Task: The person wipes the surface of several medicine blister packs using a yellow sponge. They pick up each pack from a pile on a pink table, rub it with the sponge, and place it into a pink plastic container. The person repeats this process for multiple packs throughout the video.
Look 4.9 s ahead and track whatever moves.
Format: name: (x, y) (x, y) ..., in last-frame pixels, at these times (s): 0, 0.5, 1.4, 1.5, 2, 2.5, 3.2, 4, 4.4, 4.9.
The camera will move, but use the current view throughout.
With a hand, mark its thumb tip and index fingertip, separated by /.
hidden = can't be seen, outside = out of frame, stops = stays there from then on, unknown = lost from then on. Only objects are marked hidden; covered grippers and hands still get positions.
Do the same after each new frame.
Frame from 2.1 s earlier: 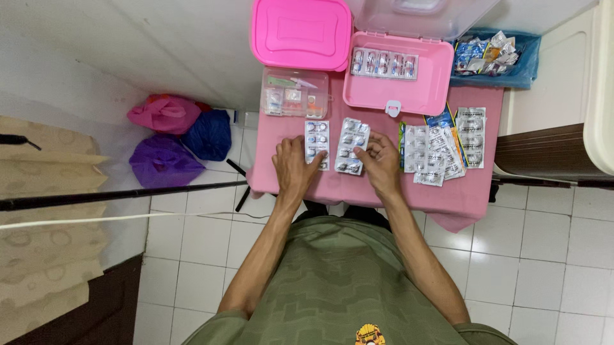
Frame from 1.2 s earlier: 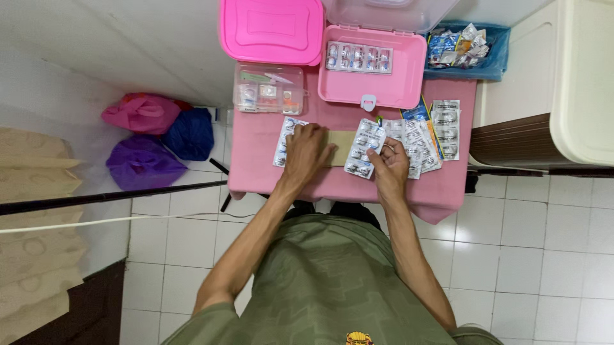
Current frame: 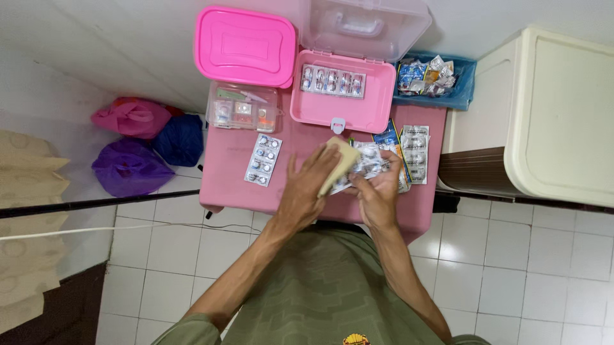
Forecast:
small stack of silver blister packs: (355, 169) (360, 152) (362, 155) (359, 158) (355, 163) (357, 163) (360, 154) (364, 150) (360, 150) (356, 159)
yellow sponge: (339, 164) (352, 140) (372, 135) (371, 136) (362, 143) (366, 149) (367, 171) (365, 180) (362, 184) (364, 179)
left hand: (325, 185)/(337, 155) (335, 185)/(344, 148) (339, 185)/(354, 144) (339, 178)/(349, 138) (335, 180)/(343, 137) (341, 181)/(345, 140) (349, 193)/(352, 158) (346, 206)/(354, 165) (344, 201)/(349, 166) (345, 190)/(349, 155)
right hand: (353, 173)/(380, 152) (369, 149)/(369, 133) (367, 154)/(358, 141) (361, 159)/(353, 143) (355, 156)/(358, 132) (361, 159)/(370, 136) (369, 153)/(377, 130) (376, 150)/(387, 127) (370, 150)/(381, 126) (364, 158)/(370, 134)

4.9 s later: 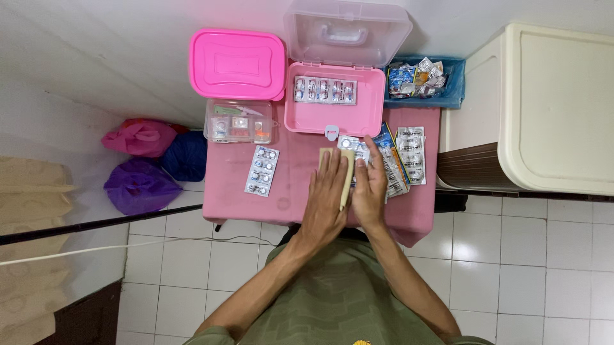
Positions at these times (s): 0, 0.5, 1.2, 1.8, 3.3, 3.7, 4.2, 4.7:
small stack of silver blister packs: (352, 162) (354, 165) (352, 160) (351, 161) (344, 169) (335, 171) (332, 168) (325, 169)
yellow sponge: (337, 177) (338, 178) (333, 173) (332, 169) (345, 193) (350, 184) (350, 166) (339, 174)
left hand: (343, 192)/(344, 158) (347, 193)/(347, 159) (342, 185)/(338, 152) (343, 181)/(338, 148) (320, 162)/(341, 161) (330, 166)/(337, 162) (325, 164)/(317, 139) (327, 166)/(321, 139)
right hand: (359, 161)/(365, 137) (360, 165)/(366, 141) (358, 159)/(366, 134) (353, 158)/(361, 134) (352, 164)/(360, 153) (356, 177)/(356, 152) (357, 180)/(357, 174) (340, 193)/(338, 164)

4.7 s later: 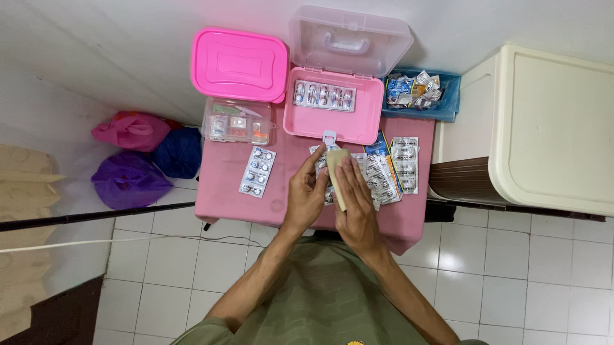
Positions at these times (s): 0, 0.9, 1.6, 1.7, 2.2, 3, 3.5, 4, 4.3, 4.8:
yellow sponge: (340, 178) (341, 180) (348, 167) (348, 168) (368, 163) (354, 183) (348, 181) (381, 167) (345, 184) (345, 188)
right hand: (340, 197)/(339, 168) (338, 200)/(342, 169) (345, 180)/(356, 150) (343, 183)/(354, 153) (370, 168)/(376, 154) (352, 186)/(351, 169) (352, 192)/(358, 170) (377, 175)/(388, 162) (340, 199)/(334, 181) (341, 206)/(335, 180)

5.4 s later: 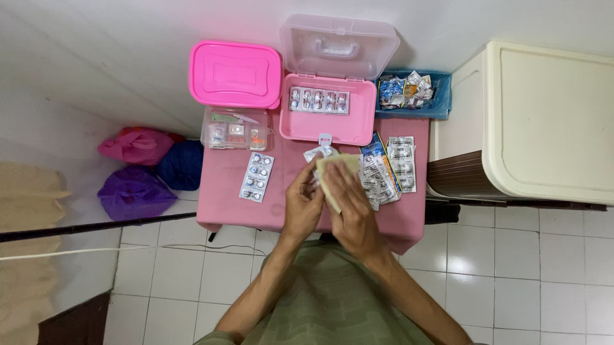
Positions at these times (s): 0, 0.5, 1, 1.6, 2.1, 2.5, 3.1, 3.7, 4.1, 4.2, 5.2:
yellow sponge: (337, 180) (335, 170) (338, 174) (336, 183) (336, 175) (336, 180) (347, 173) (333, 183) (347, 177) (344, 178) (347, 172)
left hand: (328, 181)/(320, 151) (324, 184)/(316, 152) (325, 182)/(319, 151) (318, 177)/(311, 148) (324, 178)/(319, 152) (321, 183)/(309, 150) (328, 182)/(316, 148) (312, 180)/(289, 148) (313, 176)/(310, 152) (326, 181)/(327, 157) (302, 167)/(302, 153)
right hand: (331, 198)/(327, 172) (331, 183)/(327, 156) (333, 191)/(330, 164) (335, 199)/(330, 173) (335, 193)/(331, 164) (335, 193)/(330, 168) (344, 185)/(350, 159) (334, 199)/(323, 177) (351, 189)/(354, 166) (344, 185)/(347, 162) (346, 186)/(355, 159)

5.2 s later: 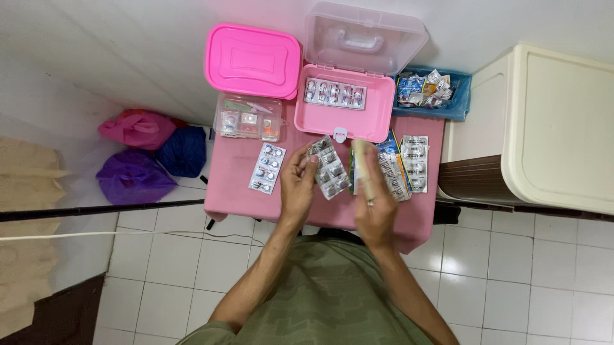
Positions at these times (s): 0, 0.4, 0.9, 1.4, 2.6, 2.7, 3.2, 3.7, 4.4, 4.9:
yellow sponge: (362, 169) (333, 161) (333, 158) (334, 172) (340, 178) (342, 176) (339, 188) (332, 162) (339, 174) (357, 163)
left hand: (314, 160)/(314, 145) (313, 162)/(322, 149) (315, 164)/(324, 149) (313, 159)/(321, 148) (320, 166)/(315, 146) (320, 166)/(315, 147) (314, 164)/(312, 148) (325, 174)/(318, 144) (317, 162)/(316, 148) (324, 170)/(317, 161)
right hand: (360, 182)/(372, 156) (336, 170)/(335, 142) (332, 166)/(334, 137) (333, 190)/(328, 166) (335, 195)/(338, 169) (338, 189)/(344, 164) (336, 203)/(336, 182) (328, 179)/(326, 153) (340, 192)/(335, 168) (354, 172)/(364, 147)

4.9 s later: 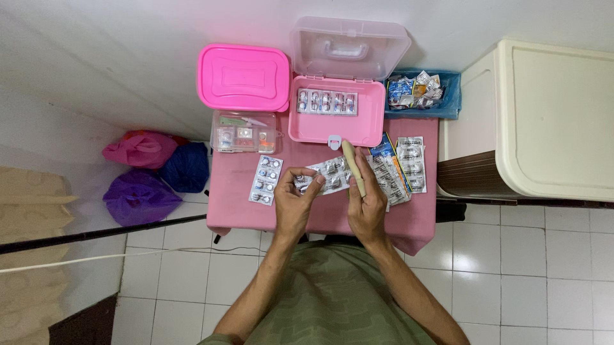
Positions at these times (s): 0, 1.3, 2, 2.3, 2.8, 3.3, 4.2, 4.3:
small stack of silver blister packs: (323, 177) (326, 195) (330, 194) (326, 194) (324, 186) (329, 181) (325, 177) (326, 176)
yellow sponge: (354, 169) (342, 177) (345, 169) (336, 181) (333, 184) (342, 169) (338, 183) (339, 180)
left hand: (322, 178)/(315, 170) (324, 178)/(322, 158) (321, 178)/(322, 161) (319, 177)/(318, 159) (315, 171)/(314, 154) (323, 179)/(320, 154) stops
right hand: (352, 178)/(359, 153) (341, 195)/(338, 168) (345, 183)/(349, 155) (337, 200)/(333, 172) (334, 202)/(328, 175) (344, 185)/(346, 156) (336, 200)/(334, 175) (339, 197)/(337, 170)

